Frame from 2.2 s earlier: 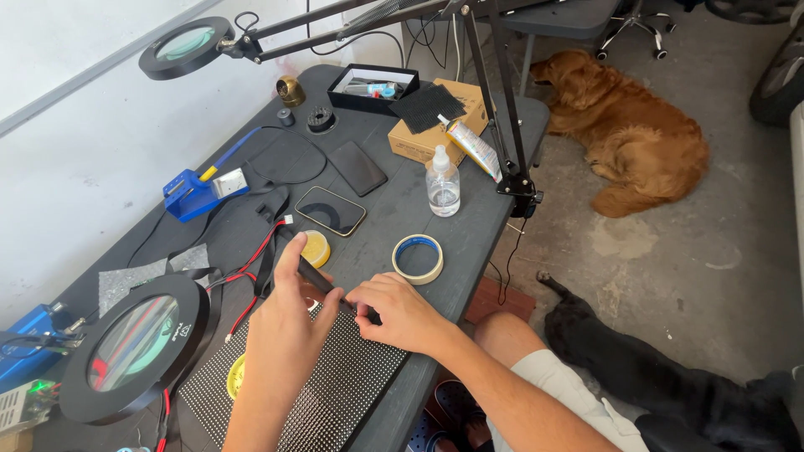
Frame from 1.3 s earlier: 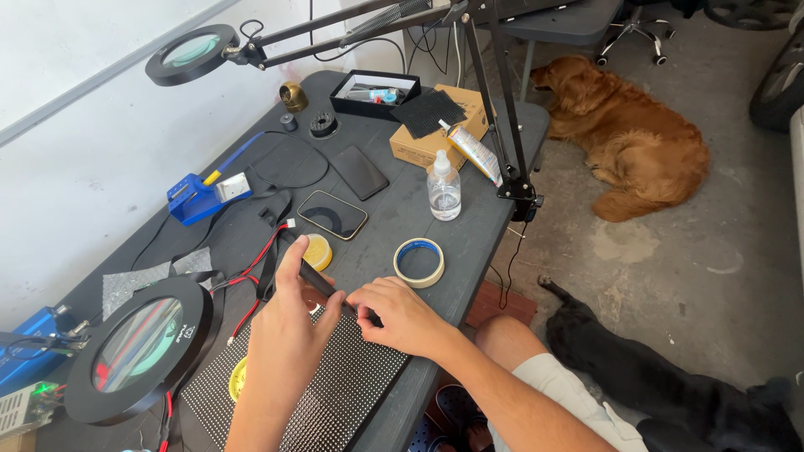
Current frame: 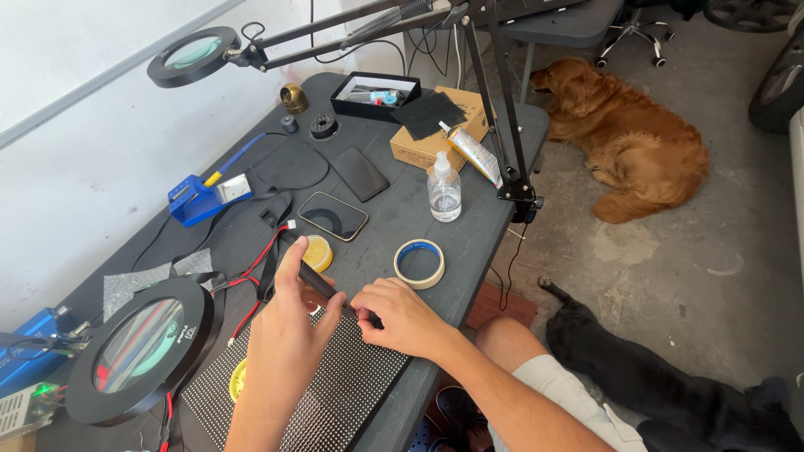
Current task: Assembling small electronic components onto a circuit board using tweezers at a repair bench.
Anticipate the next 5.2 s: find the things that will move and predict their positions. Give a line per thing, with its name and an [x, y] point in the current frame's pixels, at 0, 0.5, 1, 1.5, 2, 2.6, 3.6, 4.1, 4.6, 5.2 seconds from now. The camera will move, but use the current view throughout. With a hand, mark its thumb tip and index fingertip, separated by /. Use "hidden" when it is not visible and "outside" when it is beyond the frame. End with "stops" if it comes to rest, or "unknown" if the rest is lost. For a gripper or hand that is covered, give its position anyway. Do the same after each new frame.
dark grey pen-shaped rotary tool: [315, 280] [315, 281] [315, 281] [317, 281] [319, 280] [321, 282] [324, 290] [336, 290] stops
left hand: [341, 302]/[301, 243] [340, 302]/[301, 243] [342, 303]/[302, 244] [342, 304]/[302, 244] [342, 304]/[306, 244] [346, 303]/[307, 244] [348, 308]/[316, 250] [352, 315]/[332, 252] stops
right hand: [364, 319]/[362, 316] [365, 319]/[362, 315] [364, 320]/[364, 317] [364, 320]/[364, 317] [366, 320]/[365, 316] [365, 320]/[364, 314] [369, 306]/[360, 306] [373, 286]/[364, 291] [371, 290]/[360, 294] [373, 291]/[359, 295]

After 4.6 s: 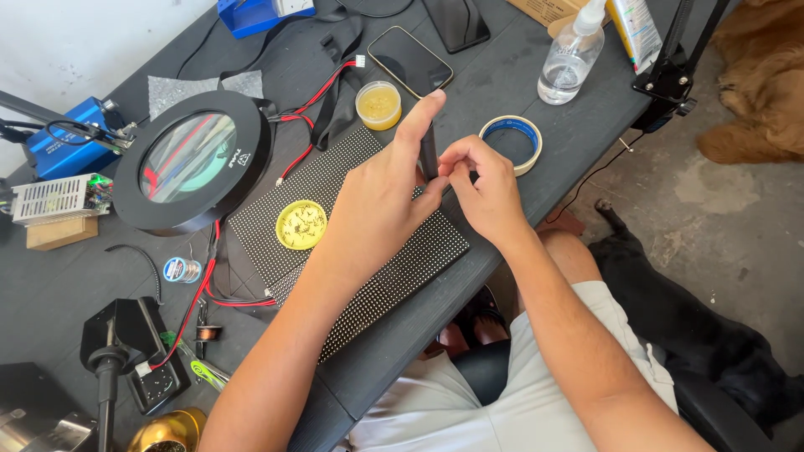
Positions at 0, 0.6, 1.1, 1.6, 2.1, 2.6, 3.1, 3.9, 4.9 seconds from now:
left hand: [439, 182]/[437, 98] [442, 182]/[437, 99] [432, 199]/[436, 104] [431, 181]/[430, 177] [443, 191]/[450, 105] [444, 200]/[444, 122] [456, 196]/[445, 120] stops
right hand: [458, 164]/[445, 165] [460, 165]/[444, 167] [455, 173]/[439, 165] [445, 147]/[449, 149] [456, 169]/[443, 171] [452, 182]/[440, 182] [453, 176]/[443, 175] [443, 176]/[441, 183] [445, 178]/[440, 181]

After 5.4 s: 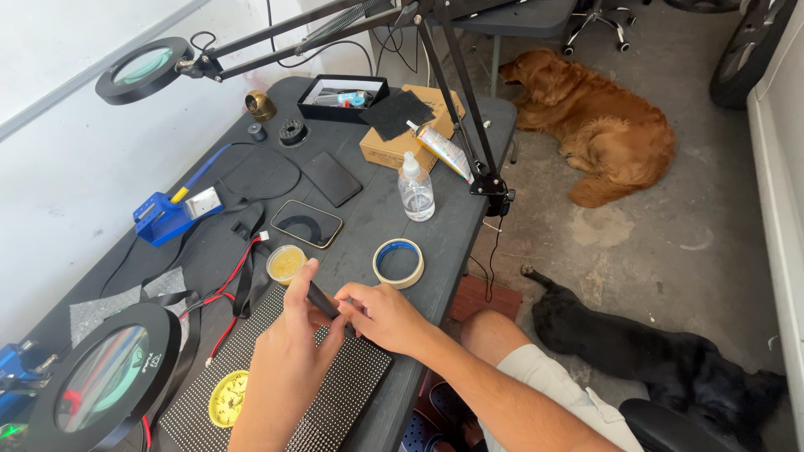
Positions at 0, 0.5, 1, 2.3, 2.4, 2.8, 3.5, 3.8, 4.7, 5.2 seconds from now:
dark grey pen-shaped rotary tool: [322, 300] [319, 301] [320, 301] [296, 308] [301, 311] [316, 313] [322, 316] [322, 318] [332, 313] [332, 314]
left hand: [347, 322]/[314, 266] [345, 323]/[316, 270] [346, 324]/[314, 270] [320, 330]/[292, 274] [323, 335]/[296, 275] [330, 338]/[312, 277] [332, 343]/[320, 280] [336, 342]/[320, 282] [349, 339]/[331, 284] [350, 338]/[330, 284]
right hand: [340, 307]/[337, 312] [340, 308]/[338, 311] [340, 309]/[337, 313] [330, 305]/[328, 307] [331, 301]/[330, 306] [343, 300]/[338, 304] [343, 300]/[356, 310] [349, 301]/[358, 308] [342, 305]/[335, 308] [354, 316]/[337, 314]

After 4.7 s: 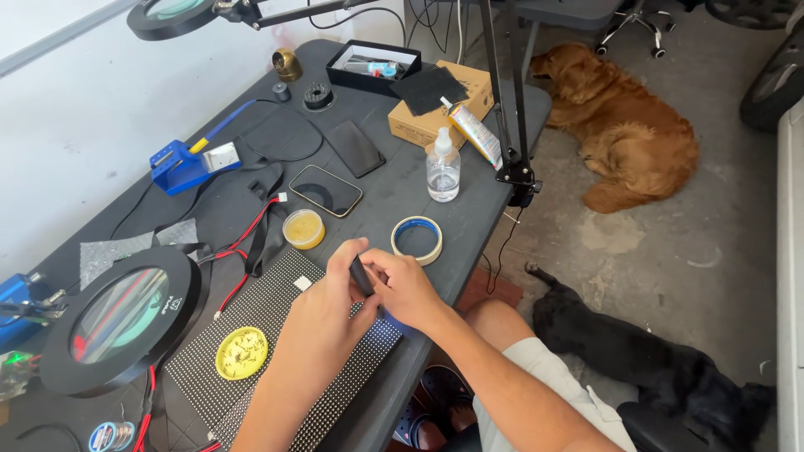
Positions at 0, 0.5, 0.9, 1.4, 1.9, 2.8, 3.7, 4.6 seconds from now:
right hand: [365, 272]/[358, 274] [375, 284]/[359, 281] [375, 282]/[358, 281] [372, 279]/[356, 276] [367, 268]/[374, 287] [366, 270]/[376, 297] [377, 291]/[360, 301] [372, 279]/[391, 290]

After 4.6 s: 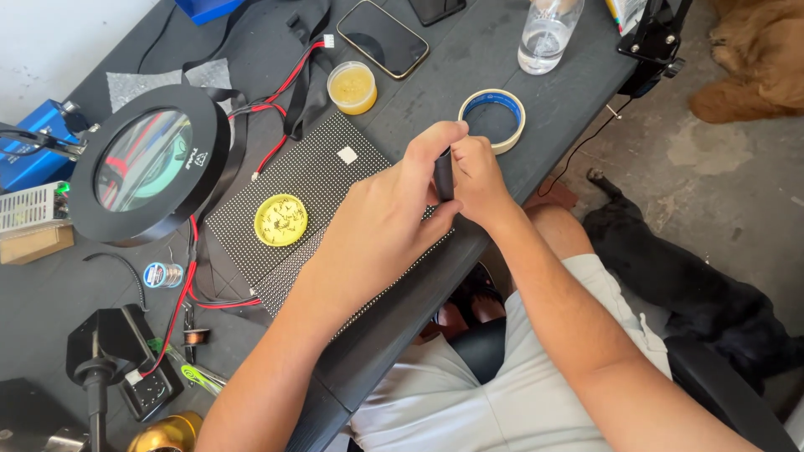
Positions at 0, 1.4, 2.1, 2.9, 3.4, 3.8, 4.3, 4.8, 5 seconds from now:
dark grey pen-shaped rotary tool: [443, 175] [455, 179] [459, 180] [461, 181] [460, 180] [460, 181] [456, 180] [415, 158] [381, 142]
left hand: [445, 211]/[457, 133] [465, 215]/[474, 144] [466, 215]/[477, 151] [467, 217]/[481, 149] [471, 218]/[482, 148] [469, 218]/[481, 146] [468, 220]/[478, 140] [438, 195]/[426, 106] [414, 172]/[381, 85]
right hand: [438, 160]/[459, 176] [443, 168]/[460, 183] [443, 170]/[459, 181] [445, 178]/[466, 176] [444, 166]/[448, 184] [442, 163]/[449, 183] [453, 166]/[441, 186] [431, 144]/[436, 175] [425, 146]/[415, 173]

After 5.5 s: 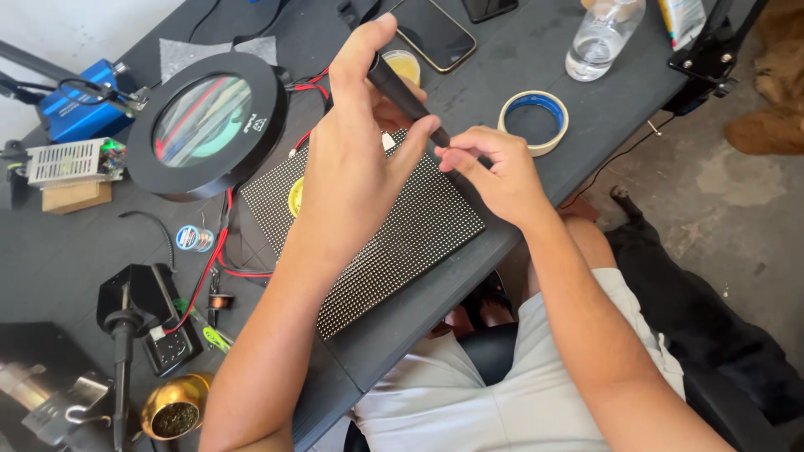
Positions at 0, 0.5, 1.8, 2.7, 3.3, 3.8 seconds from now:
dark grey pen-shaped rotary tool: [402, 97] [385, 115] [271, 346] [231, 299] stops
left hand: [429, 127]/[384, 26] [402, 148]/[373, 18] [248, 307]/[195, 293] [371, 195]/[364, 193] [362, 198]/[354, 202] [359, 198]/[351, 203]
right hand: [444, 153]/[441, 160] [460, 136]/[457, 141] [455, 145]/[455, 151] [428, 166]/[437, 164] [430, 183]/[442, 180] [431, 182]/[441, 180]

